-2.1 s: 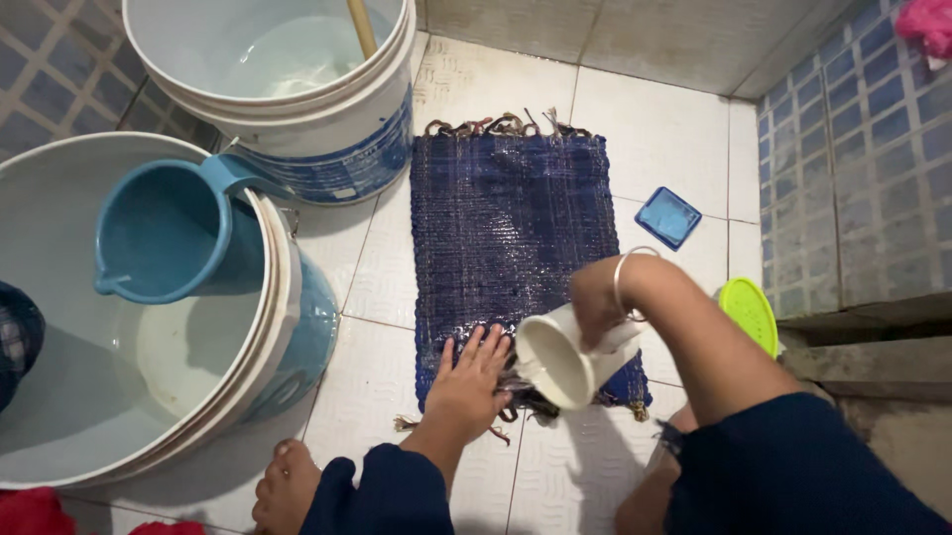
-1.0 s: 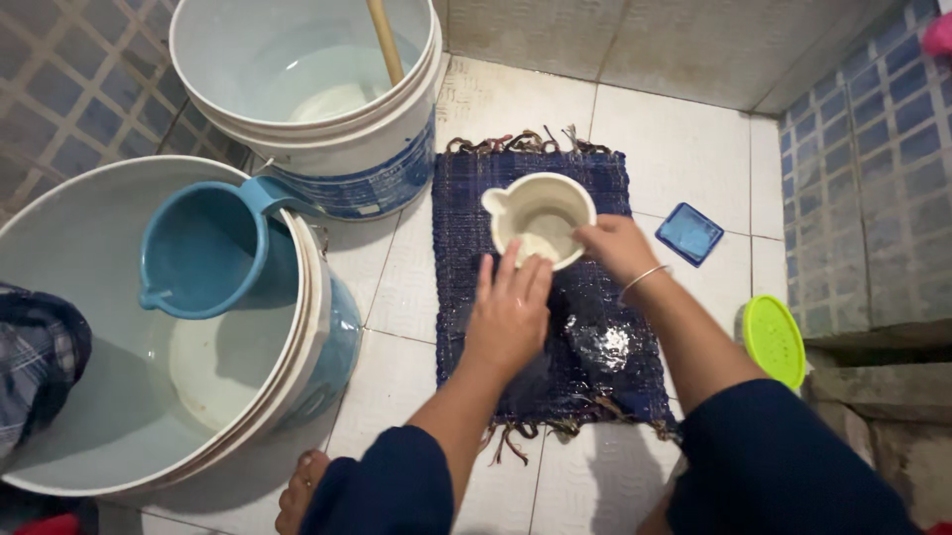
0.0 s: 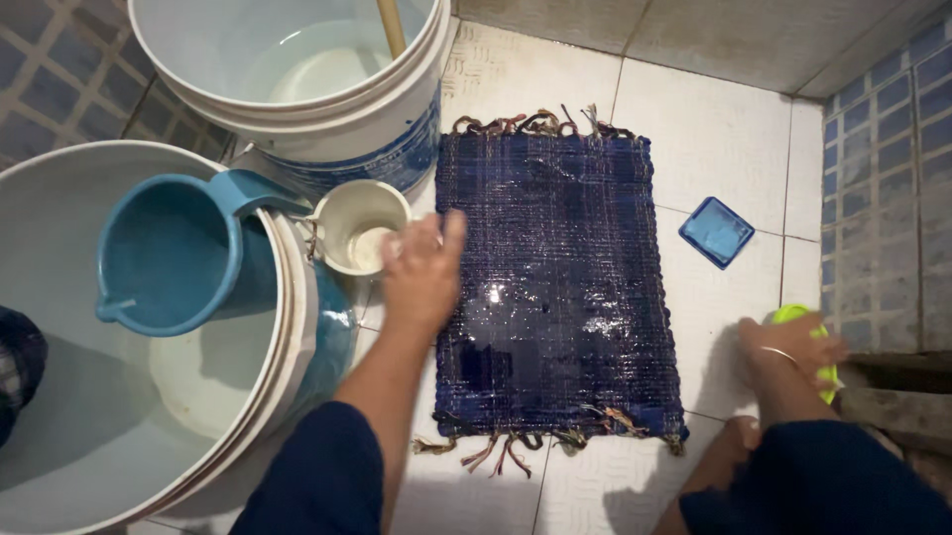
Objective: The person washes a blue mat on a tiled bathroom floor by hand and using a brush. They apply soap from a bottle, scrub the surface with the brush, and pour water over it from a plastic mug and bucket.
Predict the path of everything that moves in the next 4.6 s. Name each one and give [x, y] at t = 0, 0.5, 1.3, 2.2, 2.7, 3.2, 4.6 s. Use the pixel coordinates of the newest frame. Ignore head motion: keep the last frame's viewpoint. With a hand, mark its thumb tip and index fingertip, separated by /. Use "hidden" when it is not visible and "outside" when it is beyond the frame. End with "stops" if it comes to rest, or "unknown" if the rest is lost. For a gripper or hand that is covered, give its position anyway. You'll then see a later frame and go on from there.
lime green scrub brush: [805, 351] [749, 245] [705, 239] [712, 247] [720, 232] [701, 244] [464, 408]
left hand: [440, 255]/[452, 215] [528, 347]/[511, 285] [529, 356]/[510, 284] [531, 359]/[515, 291] [531, 362]/[514, 288] [536, 372]/[513, 287] [451, 415]/[423, 331]
right hand: [741, 319]/[815, 315] [713, 259]/[762, 222] [683, 266]/[701, 223] [688, 262]/[708, 217] [700, 237]/[724, 214] [670, 262]/[697, 232] [481, 418]/[477, 362]

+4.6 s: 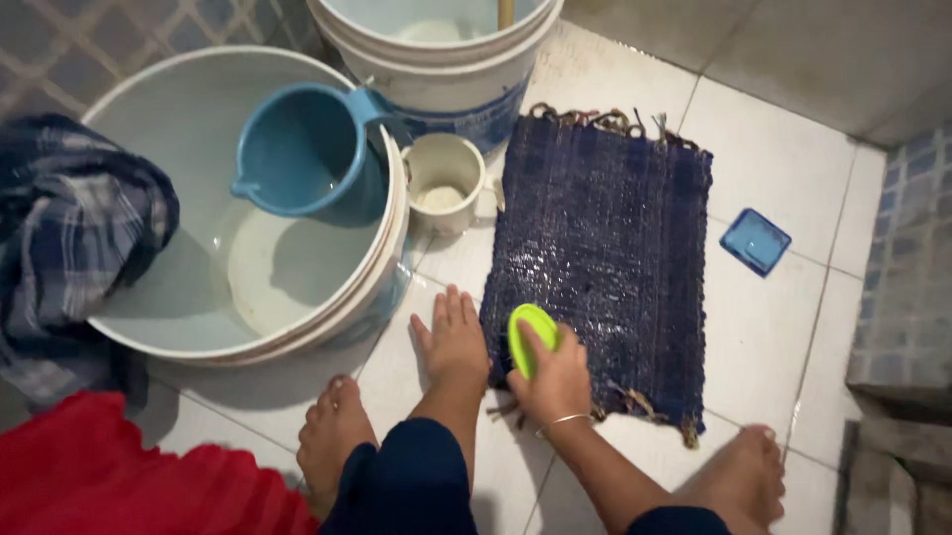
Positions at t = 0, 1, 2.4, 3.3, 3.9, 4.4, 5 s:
lime green scrub brush: [533, 340] [645, 322] [631, 319] [630, 320] [630, 320] [633, 321] [638, 322]
left hand: [487, 371]/[475, 290] [479, 370]/[455, 303] [479, 371]/[454, 300] [476, 352]/[455, 298] [476, 355]/[455, 301] [473, 336]/[458, 302] [479, 345]/[461, 302]
right hand: [518, 377]/[523, 325] [610, 346]/[635, 306] [598, 340]/[631, 299] stops

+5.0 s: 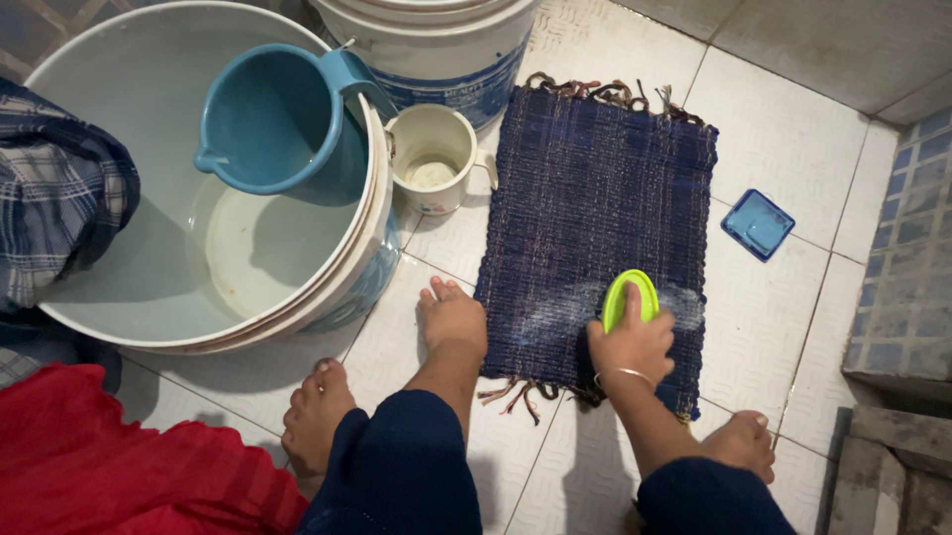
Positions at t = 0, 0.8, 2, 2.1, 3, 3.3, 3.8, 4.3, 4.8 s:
lime green scrub brush: [631, 306] [632, 296] [682, 317] [593, 324] [686, 343] [546, 359] [539, 339] [595, 305] [665, 293]
left hand: [467, 327]/[449, 283] [475, 312]/[498, 253] [515, 375]/[513, 268] [513, 374]/[512, 268] [515, 377]/[514, 266] [511, 339]/[529, 251] [509, 350]/[523, 258] [513, 374]/[513, 270] [512, 377]/[512, 265]
right hand: [594, 325]/[631, 285] [599, 329]/[634, 291] [646, 330]/[685, 295] [563, 354]/[591, 310] [640, 350]/[683, 317] [525, 396]/[543, 347] [529, 365]/[552, 316] [566, 335]/[599, 298] [631, 294]/[697, 293]

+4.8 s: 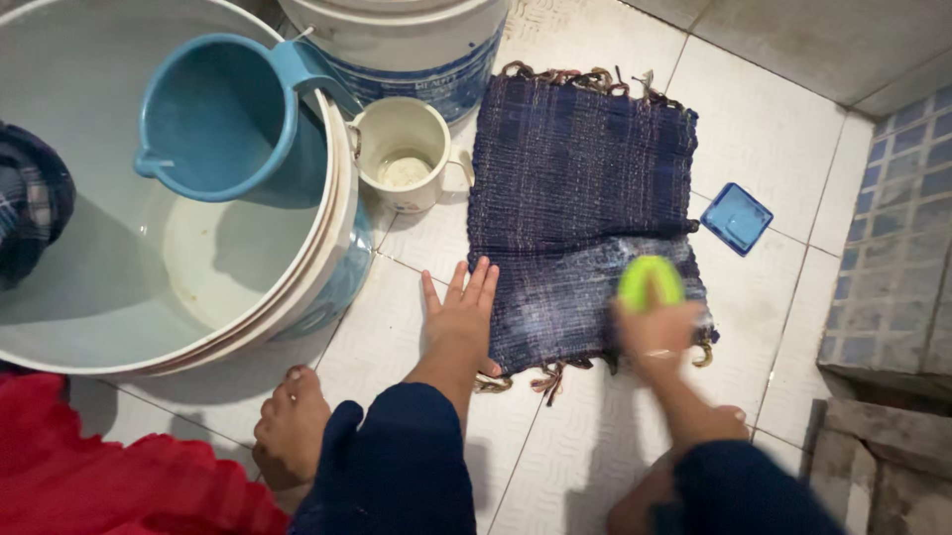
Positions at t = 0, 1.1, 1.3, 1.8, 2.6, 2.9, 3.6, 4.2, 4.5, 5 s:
lime green scrub brush: [650, 291] [706, 289] [541, 322] [586, 314] [675, 293] [625, 334] [664, 297] [653, 274] [535, 282] [521, 294]
dark blue woven mat with fringes: [585, 221] [585, 221] [585, 221] [585, 221] [588, 224] [578, 238] [569, 239] stops
left hand: [493, 382]/[493, 266] [496, 381]/[496, 267] [496, 379]/[498, 268] [492, 378]/[492, 272] [493, 377]/[520, 294] [509, 345]/[510, 316] [494, 362]/[455, 266] stops
right hand: [616, 293]/[682, 291] [667, 285]/[710, 266] [514, 354]/[539, 304] [551, 328]/[607, 314] [657, 308]/[699, 279] [596, 343]/[650, 321] [630, 309]/[668, 275] [612, 277]/[654, 244] [512, 314]/[538, 270] [503, 334]/[516, 282]

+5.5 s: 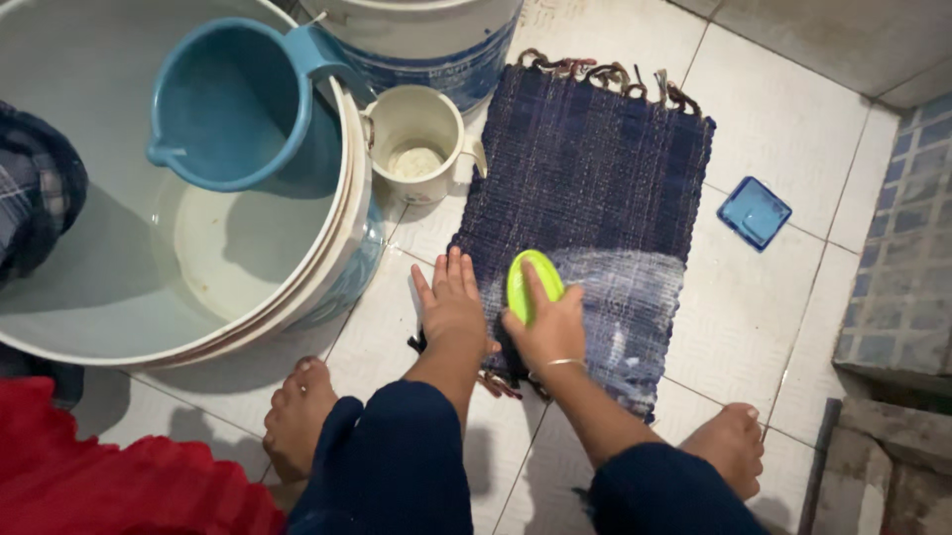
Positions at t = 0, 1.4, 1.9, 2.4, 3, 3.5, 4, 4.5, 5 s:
lime green scrub brush: [534, 287] [673, 268] [682, 258] [663, 259] [688, 287] [679, 282] [677, 278] [764, 229] [624, 238]
dark blue woven mat with fringes: [583, 229] [583, 229] [583, 229] [583, 229] [583, 229] [583, 229] [594, 230] [584, 248] [586, 240]
left hand: [495, 348]/[464, 252] [500, 353]/[464, 257] [499, 350]/[465, 254] [499, 350]/[465, 252] [498, 350]/[465, 253] [500, 348]/[467, 250] [478, 283]/[467, 236] [496, 285]/[484, 294] [517, 334]/[506, 239]
right hand: [507, 319]/[530, 268] [630, 279]/[673, 243] [648, 273]/[687, 236] [629, 272]/[668, 234] [647, 297]/[695, 264] [643, 297]/[687, 259] [639, 298]/[695, 257] [732, 245]/[783, 211] [589, 260]/[629, 224]

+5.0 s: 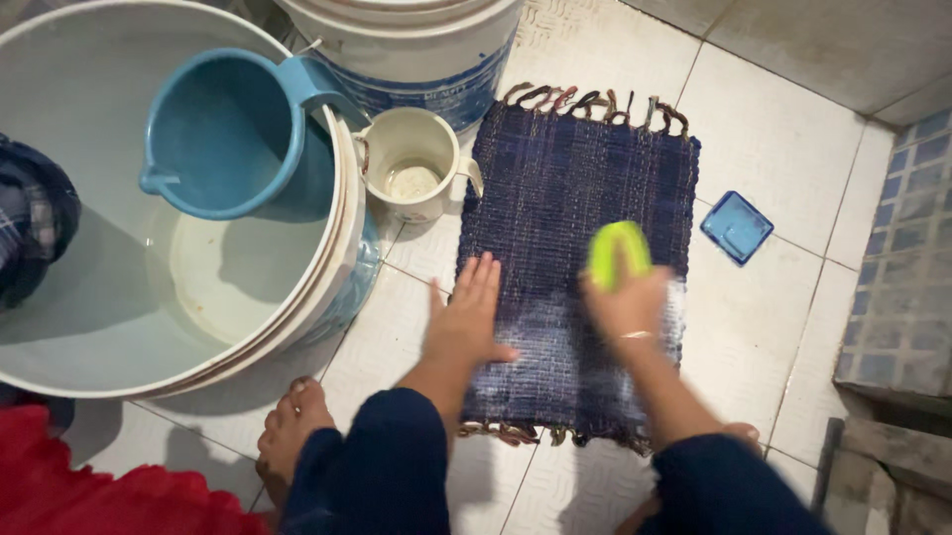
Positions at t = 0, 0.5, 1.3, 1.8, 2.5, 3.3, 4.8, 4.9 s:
lime green scrub brush: [619, 259] [645, 271] [643, 280] [578, 272] [705, 254] [518, 265] [606, 269] [540, 288]
right hand: [585, 281]/[624, 244] [609, 283]/[644, 245] [597, 308]/[623, 271] [552, 303]/[576, 263] [661, 259]/[700, 228] [506, 287]/[527, 244] [568, 288]/[604, 250] [512, 320]/[529, 269]

